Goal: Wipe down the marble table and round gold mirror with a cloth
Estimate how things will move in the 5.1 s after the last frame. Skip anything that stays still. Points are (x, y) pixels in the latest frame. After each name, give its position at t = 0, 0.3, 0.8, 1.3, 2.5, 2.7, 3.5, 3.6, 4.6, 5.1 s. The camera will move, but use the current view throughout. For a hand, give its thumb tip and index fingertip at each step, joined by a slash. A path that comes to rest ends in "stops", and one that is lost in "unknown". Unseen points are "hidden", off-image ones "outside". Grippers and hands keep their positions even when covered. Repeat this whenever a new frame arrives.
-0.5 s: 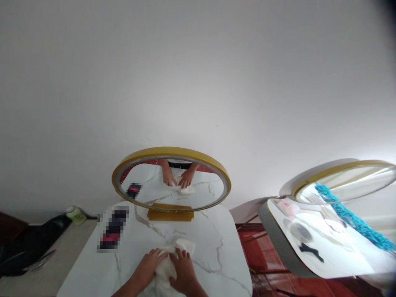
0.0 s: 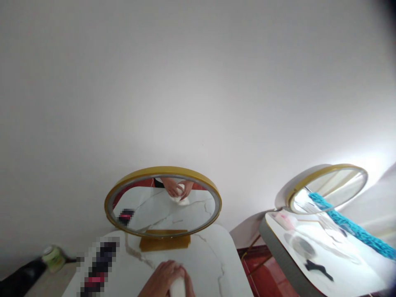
white cloth: (177, 286) (212, 226) (197, 187) (184, 177) (181, 177) (192, 181) (176, 175) (177, 176) (202, 234) (186, 249)
left hand: (174, 277)/(189, 264) (166, 199)/(170, 183) (158, 173)/(161, 167) (158, 173)/(160, 168) (158, 173)/(159, 168) (158, 173)/(160, 166) (157, 173)/(159, 168) (158, 173)/(159, 168) (177, 235)/(179, 236) unknown
right hand: (175, 285)/(182, 258) (212, 237)/(228, 220) (194, 191)/(203, 171) (182, 185)/(185, 167) (179, 185)/(178, 169) (192, 187)/(194, 171) (174, 184)/(170, 166) (178, 184)/(172, 168) (209, 230)/(215, 208) (195, 255)/(193, 233)

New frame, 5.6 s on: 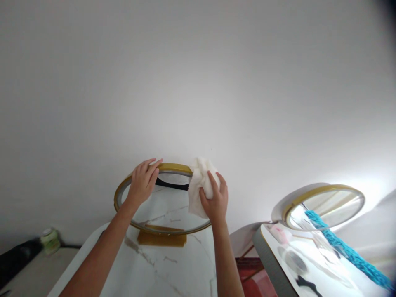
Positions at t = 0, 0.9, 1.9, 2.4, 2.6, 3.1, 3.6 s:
white cloth: (203, 186) (180, 173) (177, 174) (191, 180) (178, 173) (185, 176) (188, 177)
right hand: (205, 189)/(210, 174) (177, 181)/(179, 166) (171, 180)/(173, 166) (189, 183)/(196, 172) (172, 180)/(175, 166) (183, 183)/(186, 169) (184, 182)/(190, 170)

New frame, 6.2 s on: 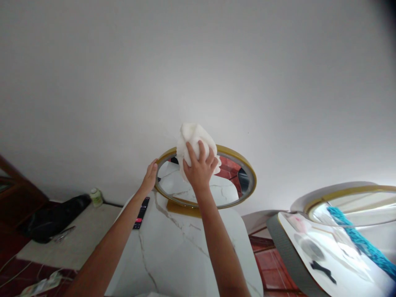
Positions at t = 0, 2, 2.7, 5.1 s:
white cloth: (195, 148) (178, 162) (172, 177) hidden
left hand: (155, 165)/(158, 159) (150, 172)/(155, 167) (149, 178)/(153, 174) (163, 196)/(166, 195)
right hand: (186, 159)/(187, 143) (173, 177)/(170, 162) (170, 190)/(163, 179) unknown

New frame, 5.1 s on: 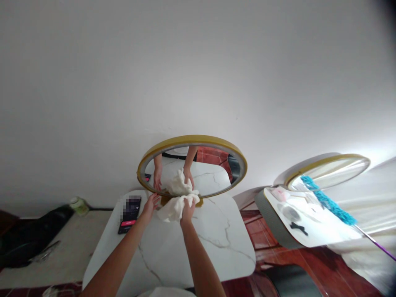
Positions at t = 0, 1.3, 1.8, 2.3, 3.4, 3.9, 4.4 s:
white cloth: hidden (169, 201) (189, 201) (169, 199) (175, 201) (183, 202) (169, 201)

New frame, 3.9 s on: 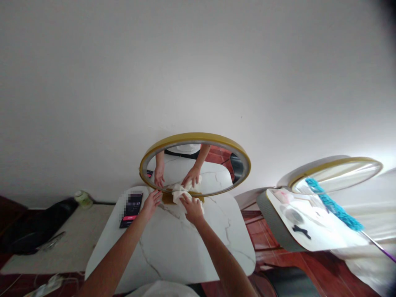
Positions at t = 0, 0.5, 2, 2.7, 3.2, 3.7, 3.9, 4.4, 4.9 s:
white cloth: (185, 200) (172, 199) (190, 199) (160, 173) (159, 186) (164, 168) (171, 159) (162, 191) (167, 165)
left hand: (156, 193)/(159, 189) (156, 192)/(160, 190) (147, 193)/(151, 190) (138, 171)/(143, 165) stops
right hand: (189, 213)/(181, 198) (176, 207)/(168, 194) (193, 213)/(188, 198) (159, 187)/(160, 166) (163, 202)/(158, 185) (163, 188)/(162, 167) (168, 175)/(173, 154) (167, 206)/(163, 190) (166, 181)/(169, 161)

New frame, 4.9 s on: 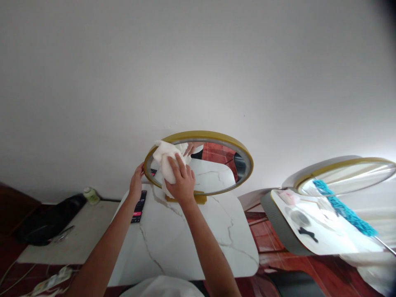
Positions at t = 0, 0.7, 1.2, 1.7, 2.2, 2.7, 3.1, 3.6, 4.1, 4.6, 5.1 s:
white cloth: (168, 162) (166, 185) (172, 161) (164, 184) (168, 160) (165, 187) (178, 189) (234, 182) (264, 161) (259, 176) (252, 163)
left hand: (140, 168)/(145, 162) (142, 167)/(146, 161) (140, 168)/(145, 162) (141, 168)/(146, 162) (141, 168)/(145, 162) (141, 168)/(146, 162) (141, 169)/(143, 161) (223, 168)/(234, 155) (252, 158)/(262, 146) (252, 156)/(260, 146) (247, 157)/(256, 145)
right hand: (167, 177)/(169, 158) (170, 200)/(167, 184) (171, 175)/(173, 156) (167, 199)/(165, 182) (166, 175)/(169, 156) (168, 202)/(166, 185) (179, 202)/(179, 185) (233, 194)/(239, 181) (256, 170)/(268, 156) (256, 180)/(266, 171) (243, 172)/(250, 161)

